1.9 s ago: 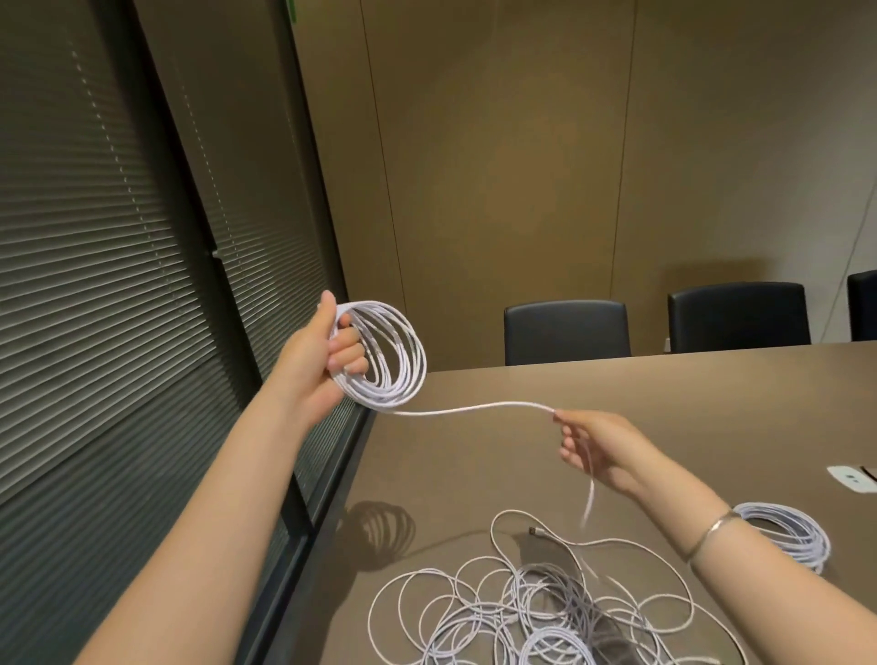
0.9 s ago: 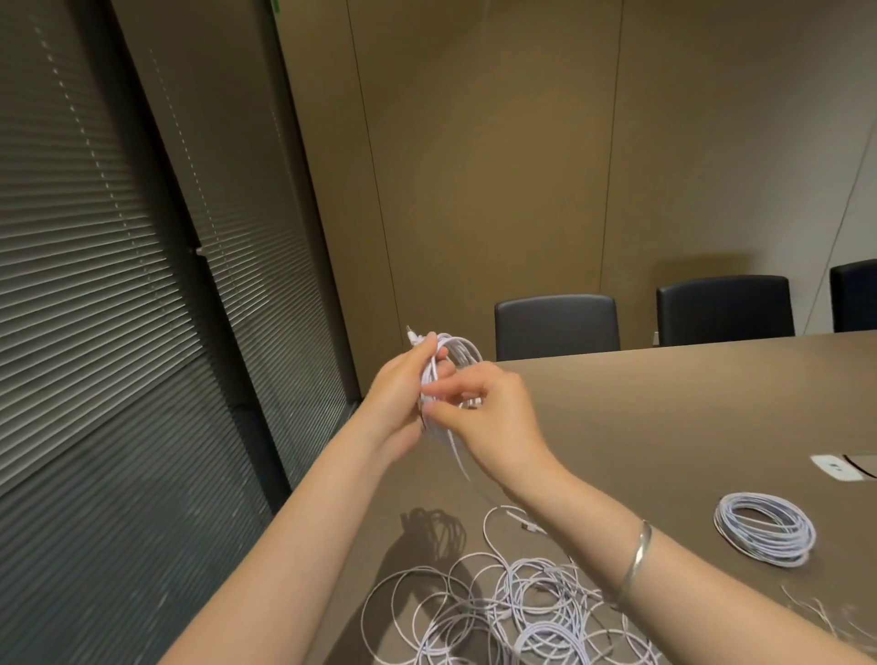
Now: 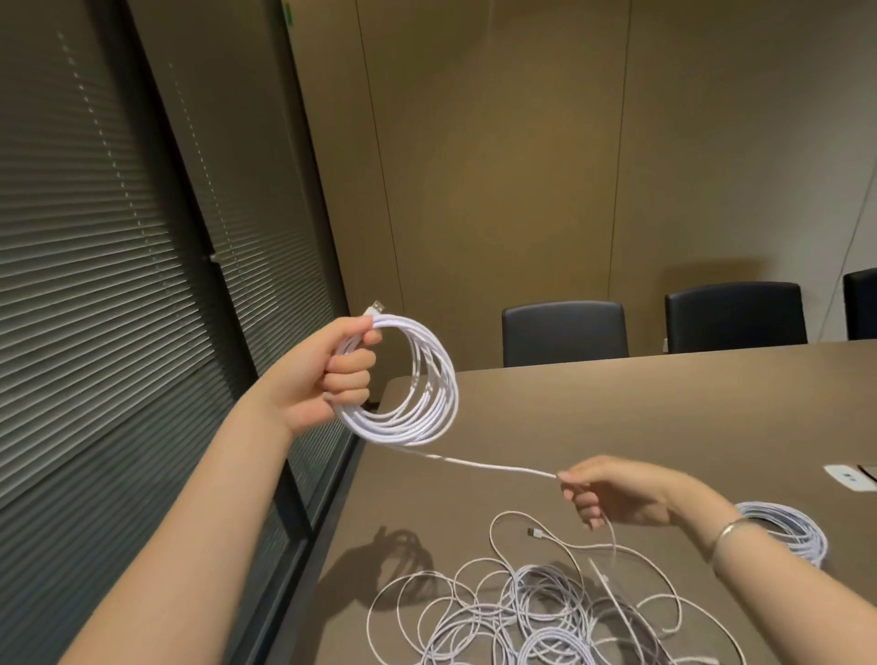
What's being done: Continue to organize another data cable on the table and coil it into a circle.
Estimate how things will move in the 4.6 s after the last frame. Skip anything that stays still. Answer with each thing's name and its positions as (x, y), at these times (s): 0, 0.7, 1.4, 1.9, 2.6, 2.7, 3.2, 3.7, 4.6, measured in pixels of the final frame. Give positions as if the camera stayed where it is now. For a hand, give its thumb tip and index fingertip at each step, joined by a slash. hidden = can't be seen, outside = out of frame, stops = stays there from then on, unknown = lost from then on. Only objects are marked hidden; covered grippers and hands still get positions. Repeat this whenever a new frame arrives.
coiled white data cable: (397, 381) (454, 411) (457, 366) (473, 414) (604, 525) (643, 530) (770, 539) (813, 592) (804, 625)
left hand: (371, 322)/(367, 343) (456, 343)/(464, 384) (427, 315)/(430, 333) (461, 339)/(453, 367) (670, 414)/(614, 479) (695, 426)/(632, 486) (738, 447)/(747, 499) (789, 514)/(797, 550) (767, 552)/(785, 588)
right hand: (551, 485)/(569, 496) (460, 384)/(458, 373) (447, 440)/(452, 446) (532, 442)/(527, 376) (596, 480)/(582, 463) (633, 481)/(613, 463) (776, 482)/(780, 512) (837, 547)/(820, 566) outside

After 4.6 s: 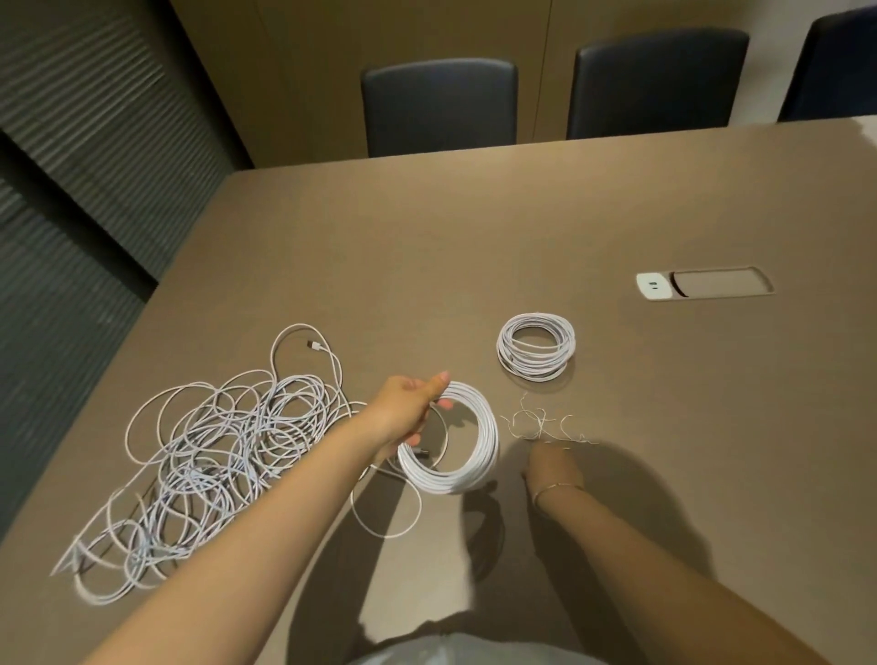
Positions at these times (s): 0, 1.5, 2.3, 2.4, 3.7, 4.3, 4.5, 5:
coiled white data cable: (448, 437) (445, 481) (453, 500) (453, 498) (477, 425) (453, 480) (456, 469) (474, 406)
white twist tie: hidden (462, 395) (478, 439) (479, 437) (477, 420) (475, 413) (477, 411) (477, 390)
left hand: (447, 375)/(450, 406) (468, 397)/(455, 432) (471, 435)/(468, 445) (478, 439)/(476, 449) (478, 423)/(466, 420) (476, 429)/(452, 451) (479, 427)/(464, 449) (477, 400)/(473, 373)
right hand: (539, 465)/(538, 458) (468, 428)/(476, 428) (473, 431)/(495, 429) (477, 426)/(492, 426) (477, 416)/(482, 422) (476, 416)/(481, 418) (481, 409)/(494, 417) (473, 384)/(485, 398)

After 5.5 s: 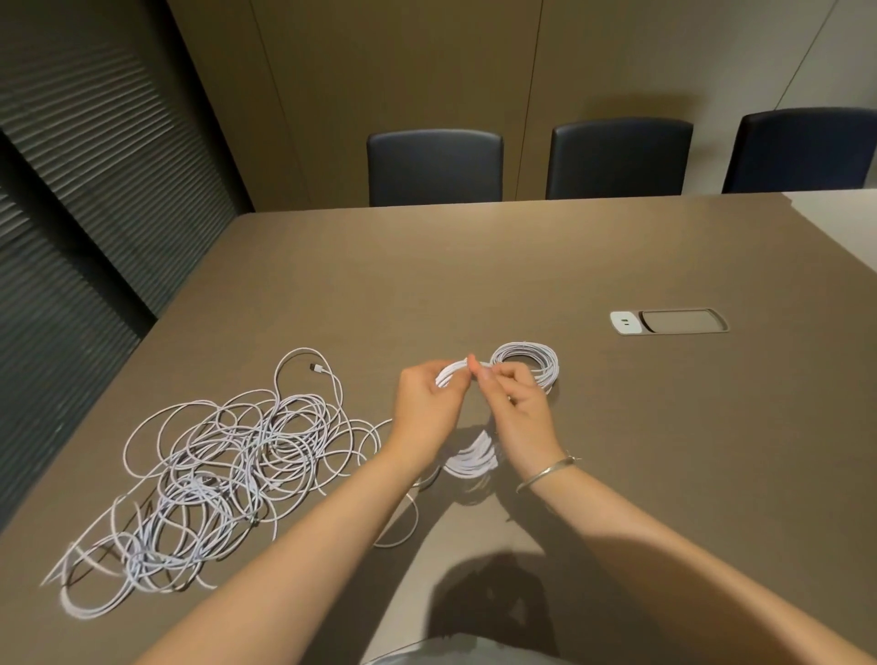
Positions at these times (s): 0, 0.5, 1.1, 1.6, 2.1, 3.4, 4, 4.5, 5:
coiled white data cable: (467, 422) (455, 388) (473, 422) (476, 441) (481, 464) (459, 469) (463, 474) (467, 482) (470, 482)
white twist tie: (470, 362) (418, 347) hidden hidden hidden hidden hidden hidden hidden
white twist tie: (548, 476) (548, 476) (548, 476) (548, 476) hidden (537, 467) (486, 422) (473, 417) (474, 424)
left hand: (466, 366)/(460, 396) (421, 357)/(410, 372) (439, 356)/(427, 332) (469, 407)/(469, 416) (482, 420)/(472, 434) (460, 422)/(454, 445) (466, 423)/(461, 449) (468, 434)/(467, 429) (472, 437)/(466, 442)
right hand: (475, 367)/(463, 366) (467, 399)/(471, 399) (485, 402)/(499, 412) (482, 412)/(492, 403) (482, 428)/(499, 443) (546, 474)/(544, 479) (491, 433)/(484, 428) (479, 427)/(472, 428) (468, 440)/(469, 442)

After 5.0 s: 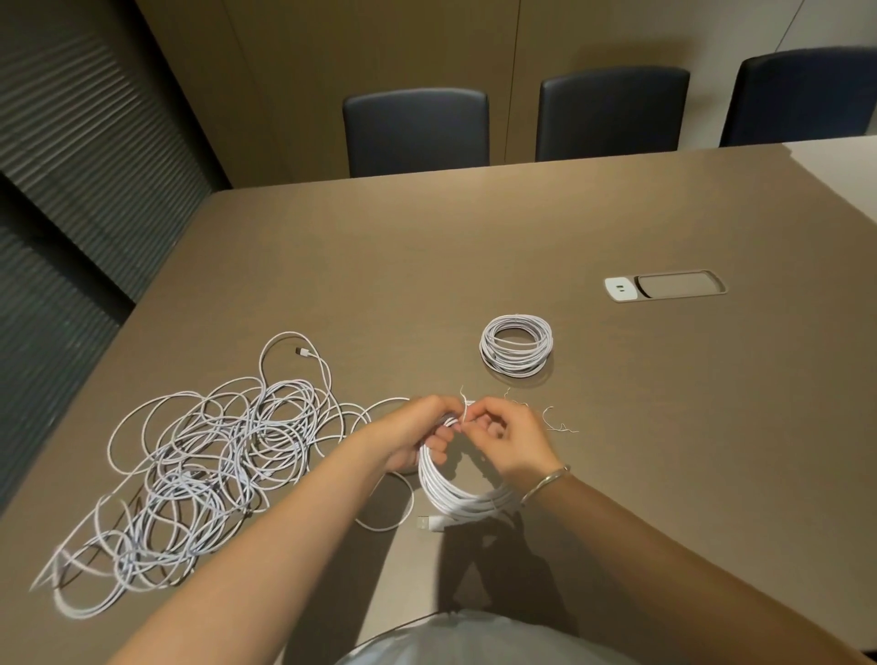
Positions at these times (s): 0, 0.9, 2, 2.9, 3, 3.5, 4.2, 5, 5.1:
coiled white data cable: (463, 466) (467, 444) (466, 452) (472, 461) (468, 460) (464, 472) (463, 484) (446, 491) (446, 481)
white twist tie: (465, 407) (471, 420) (481, 400) (484, 403) (483, 404) (487, 423) (475, 418) (463, 425) (467, 422)
left hand: (463, 419)/(458, 425) (469, 405)/(459, 414) (467, 399)/(466, 416) (503, 427)/(498, 428) (497, 423)/(494, 422) (499, 443)/(487, 443) (486, 444)/(483, 446) (472, 448)/(465, 457) (482, 448)/(475, 449)
right hand: (459, 423)/(461, 425) (475, 428)/(476, 435) (479, 419)/(486, 420) (484, 410)/(488, 405) (485, 406)/(488, 399) (491, 424)/(483, 405) (484, 426)/(482, 421) (464, 422)/(468, 420) (469, 420)/(472, 418)

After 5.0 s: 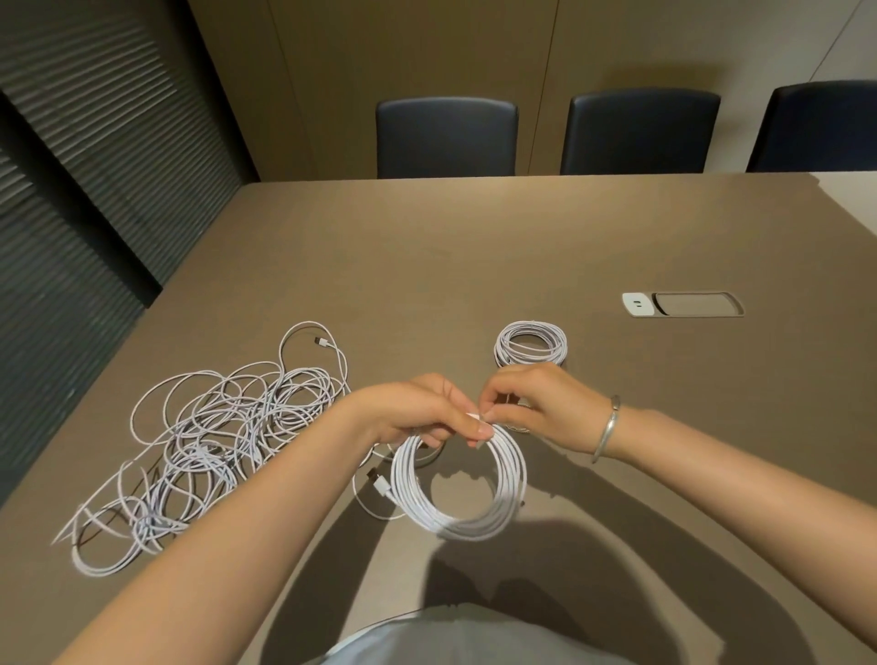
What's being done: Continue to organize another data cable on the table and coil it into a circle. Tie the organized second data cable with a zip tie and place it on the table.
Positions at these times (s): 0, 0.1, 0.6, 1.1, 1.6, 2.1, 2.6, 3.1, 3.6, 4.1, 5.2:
coiled white data cable: (459, 479) (458, 469) (489, 400) (487, 419) (494, 419) (489, 428) (506, 382) (532, 342) (536, 327) (533, 333) (528, 340)
white twist tie: (480, 417) (483, 414) (496, 393) (508, 381) (510, 386) (511, 388) hidden hidden hidden hidden hidden
left hand: (486, 440)/(480, 447) (496, 440)/(489, 441) (504, 403)/(499, 383) (515, 401)/(486, 363) (520, 405)/(495, 367) (506, 406)/(494, 364) (490, 355)/(488, 348) (507, 327)/(507, 328) (503, 335)/(504, 331) (502, 350)/(508, 340) (313, 504)/(311, 502)
right hand: (481, 414)/(484, 413) (485, 413)/(488, 412) (503, 394)/(497, 392) (515, 381)/(510, 371) (511, 387)/(509, 375) (505, 387)/(504, 384) (541, 380)/(551, 364) (555, 357)/(564, 339) (561, 327)/(549, 319) (554, 329)/(565, 320) (403, 496)/(402, 486)

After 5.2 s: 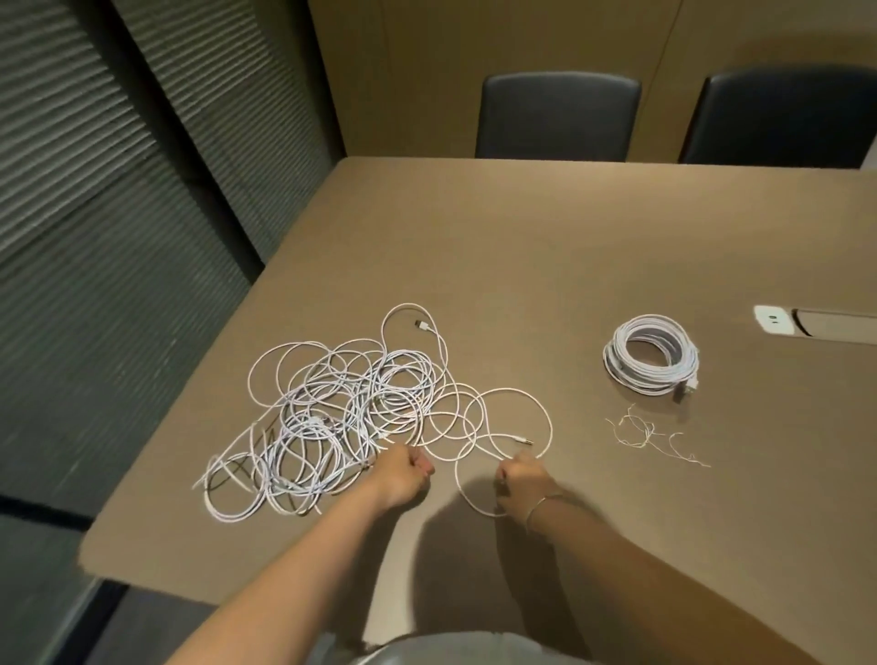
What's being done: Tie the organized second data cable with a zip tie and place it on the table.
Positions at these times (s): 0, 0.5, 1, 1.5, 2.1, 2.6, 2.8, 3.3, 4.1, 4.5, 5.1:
loose white data cable: (502, 446) (476, 443) (462, 286) (358, 208) (258, 247) (285, 259) (286, 255) (255, 173) (196, 191) (239, 208) (264, 206)
left hand: (421, 490)/(420, 489) (432, 460)/(446, 423) (415, 321)/(410, 341) (241, 170)/(253, 189) (236, 203)/(239, 246) (224, 192)/(233, 231) (228, 187)/(226, 208) (124, 100)/(132, 114) (176, 146)/(169, 180) (140, 109)/(128, 146) (186, 126)/(200, 156)
right hand: (505, 495)/(503, 484) (477, 448)/(483, 460) (493, 278)/(488, 285) (369, 328)/(370, 320) (207, 249)/(207, 249) (243, 205)/(250, 210) (239, 190)/(243, 189) (350, 285)/(348, 285) (72, 169)/(104, 194) (173, 129)/(185, 144) (228, 140)/(212, 133)

